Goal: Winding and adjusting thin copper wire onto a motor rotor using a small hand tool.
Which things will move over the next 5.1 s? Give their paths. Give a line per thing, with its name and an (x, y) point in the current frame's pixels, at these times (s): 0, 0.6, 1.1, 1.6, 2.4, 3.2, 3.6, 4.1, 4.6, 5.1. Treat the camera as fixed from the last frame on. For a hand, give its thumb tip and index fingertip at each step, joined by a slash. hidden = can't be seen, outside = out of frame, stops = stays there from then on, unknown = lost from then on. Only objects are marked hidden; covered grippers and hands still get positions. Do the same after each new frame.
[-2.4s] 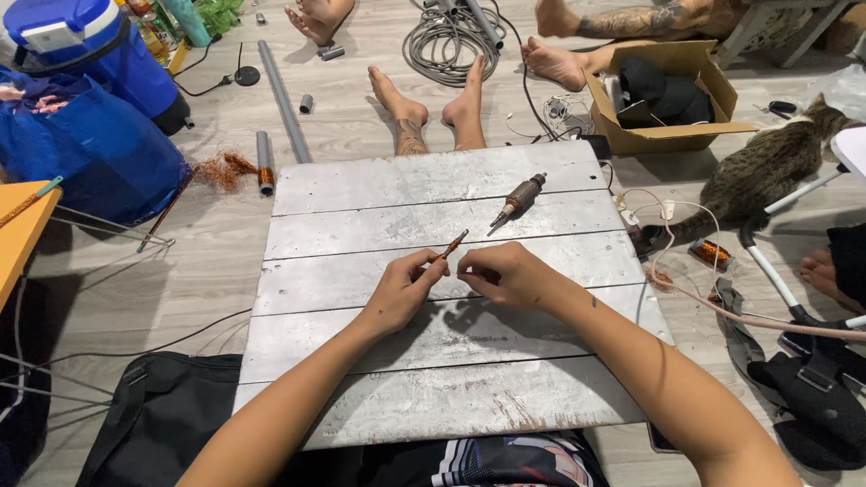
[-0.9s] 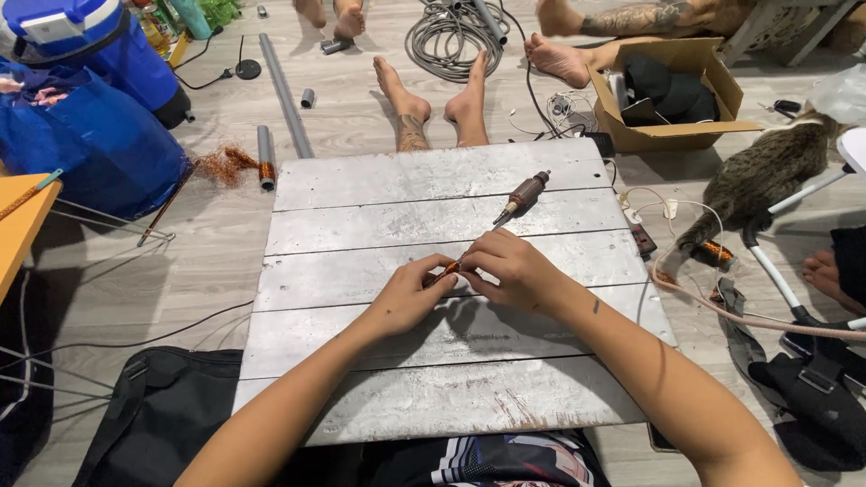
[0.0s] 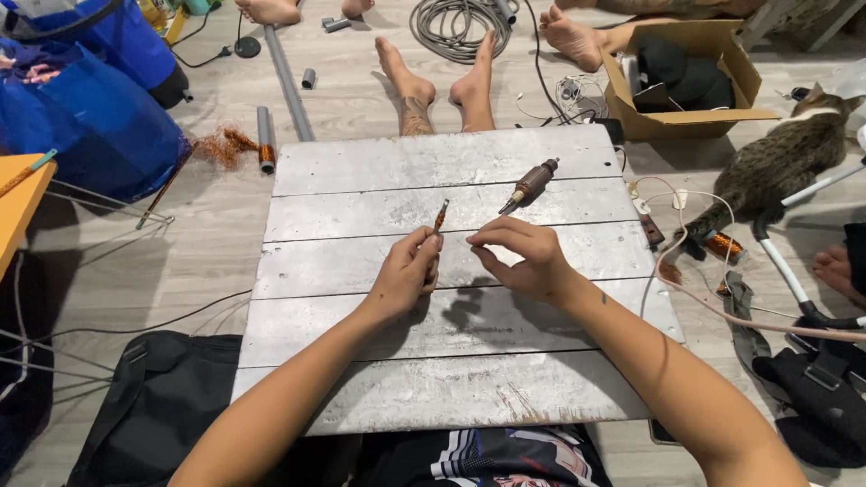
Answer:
thin metal rod wound with copper wire: (438, 223) (428, 222) (430, 223) (443, 232) (459, 261) (458, 262) (465, 269) (449, 238) stops
left hand: (434, 234)/(443, 251) (426, 232)/(435, 250) (428, 234)/(436, 252) (442, 246)/(446, 262) (461, 271)/(457, 269) (460, 269)/(454, 265) (466, 277)/(459, 271) (447, 252)/(454, 259) (442, 247)/(448, 260) (445, 249)/(449, 267)
right hand: (477, 244)/(470, 241) (484, 230)/(475, 227) (491, 225)/(485, 220) (484, 235)/(486, 233) (490, 225)/(493, 215) (497, 222)/(497, 219) (507, 207)/(508, 209) (501, 213)/(501, 208) (504, 206)/(507, 201) (480, 247)/(486, 219)

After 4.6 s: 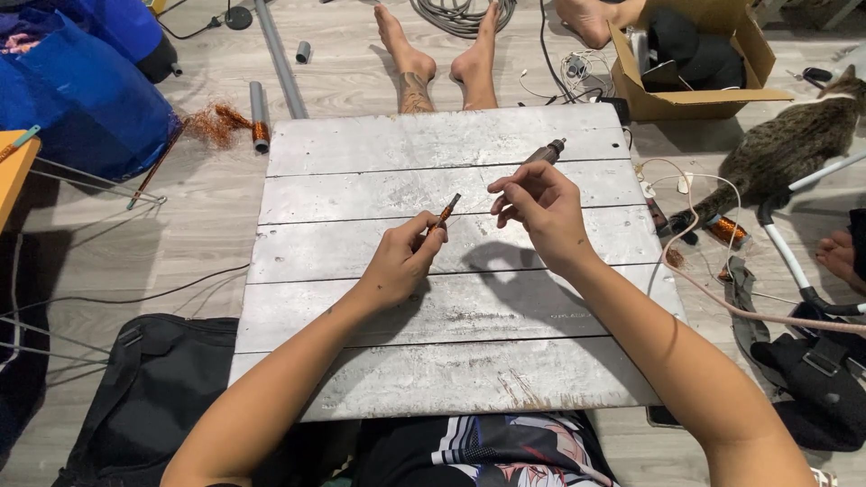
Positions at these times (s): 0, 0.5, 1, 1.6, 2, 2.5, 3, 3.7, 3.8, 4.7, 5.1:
thin metal rod wound with copper wire: (444, 216) (448, 220) (452, 223) (455, 259) (458, 299) (453, 257) (466, 229) stops
left hand: (441, 229)/(447, 243) (444, 231)/(448, 251) (448, 237)/(447, 258) (462, 265)/(456, 278) (464, 308)/(446, 321) (464, 263)/(459, 261) (455, 240)/(464, 257) (448, 233)/(461, 257) (447, 234)/(460, 258) (449, 237)/(458, 263) (448, 235)/(454, 246)
right hand: (507, 186)/(509, 181) (480, 230)/(487, 200) (470, 239)/(476, 223) (466, 255)/(463, 249) (475, 289)/(462, 284) (463, 255)/(465, 254) (470, 238)/(466, 241) (471, 237)/(470, 235) (474, 231)/(473, 228) (463, 252)/(461, 266) (465, 243)/(467, 243)

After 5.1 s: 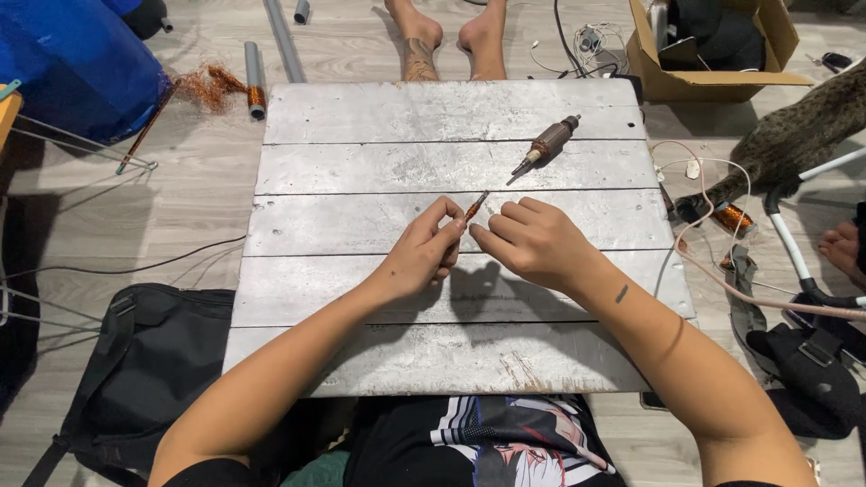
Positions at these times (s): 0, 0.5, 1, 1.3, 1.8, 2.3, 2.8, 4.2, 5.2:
thin metal rod wound with copper wire: (470, 212) (453, 204) (471, 215) (475, 218) (468, 207) (470, 228) (468, 271) (448, 213) (435, 183)
left hand: (458, 220)/(463, 231) (447, 206)/(455, 216) (463, 225)/(464, 230) (465, 228)/(464, 234) (459, 215)/(466, 225) (461, 232)/(453, 247) (470, 279)/(460, 297) (459, 214)/(462, 217) (438, 197)/(446, 206)
right hand: (475, 229)/(476, 228) (481, 219)/(488, 214) (476, 228)/(471, 227) (471, 234)/(472, 238) (470, 225)/(472, 233) (472, 239)/(474, 241) (474, 261)/(478, 269) (485, 218)/(484, 213) (485, 217)/(488, 214)

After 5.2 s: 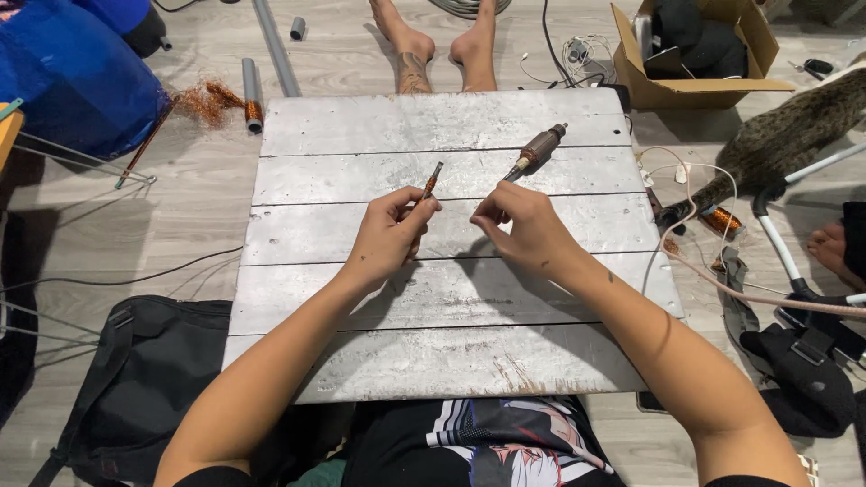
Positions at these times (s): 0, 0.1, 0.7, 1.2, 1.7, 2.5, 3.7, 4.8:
thin metal rod wound with copper wire: (428, 188) (427, 188) (452, 208) (451, 206) (436, 190) (428, 182) (460, 218) (469, 207)
left hand: (431, 201)/(439, 210) (432, 199)/(440, 209) (459, 217)/(462, 216) (453, 214)/(459, 219) (437, 203)/(444, 210) (420, 192)/(434, 207) (458, 200)/(473, 203) (465, 205)/(479, 207)
right hand: (476, 220)/(479, 217) (481, 215)/(482, 212) (466, 237)/(459, 218) (473, 226)/(474, 241) (470, 219)/(475, 242) (475, 225)/(476, 236) (467, 233)/(454, 256) (483, 237)/(479, 240)

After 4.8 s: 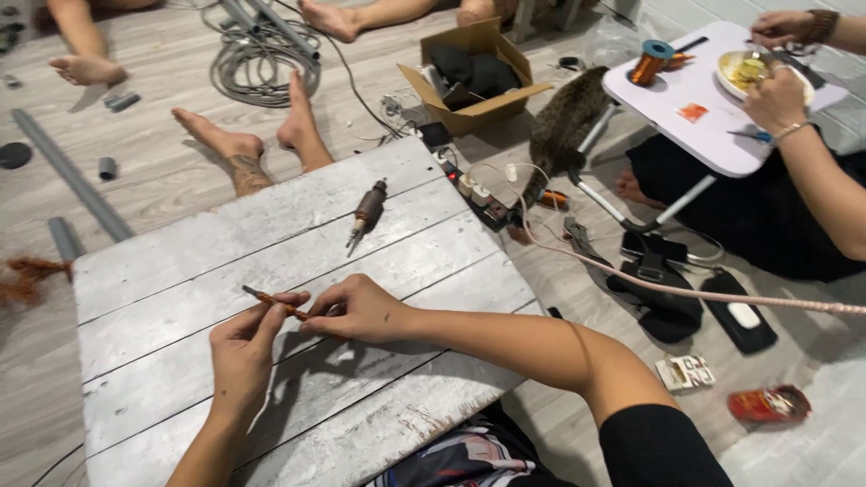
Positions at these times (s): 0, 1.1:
left hand: (280, 307)/(299, 301) (262, 310)/(273, 293)
right hand: (309, 329)/(310, 332) (292, 319)/(286, 316)

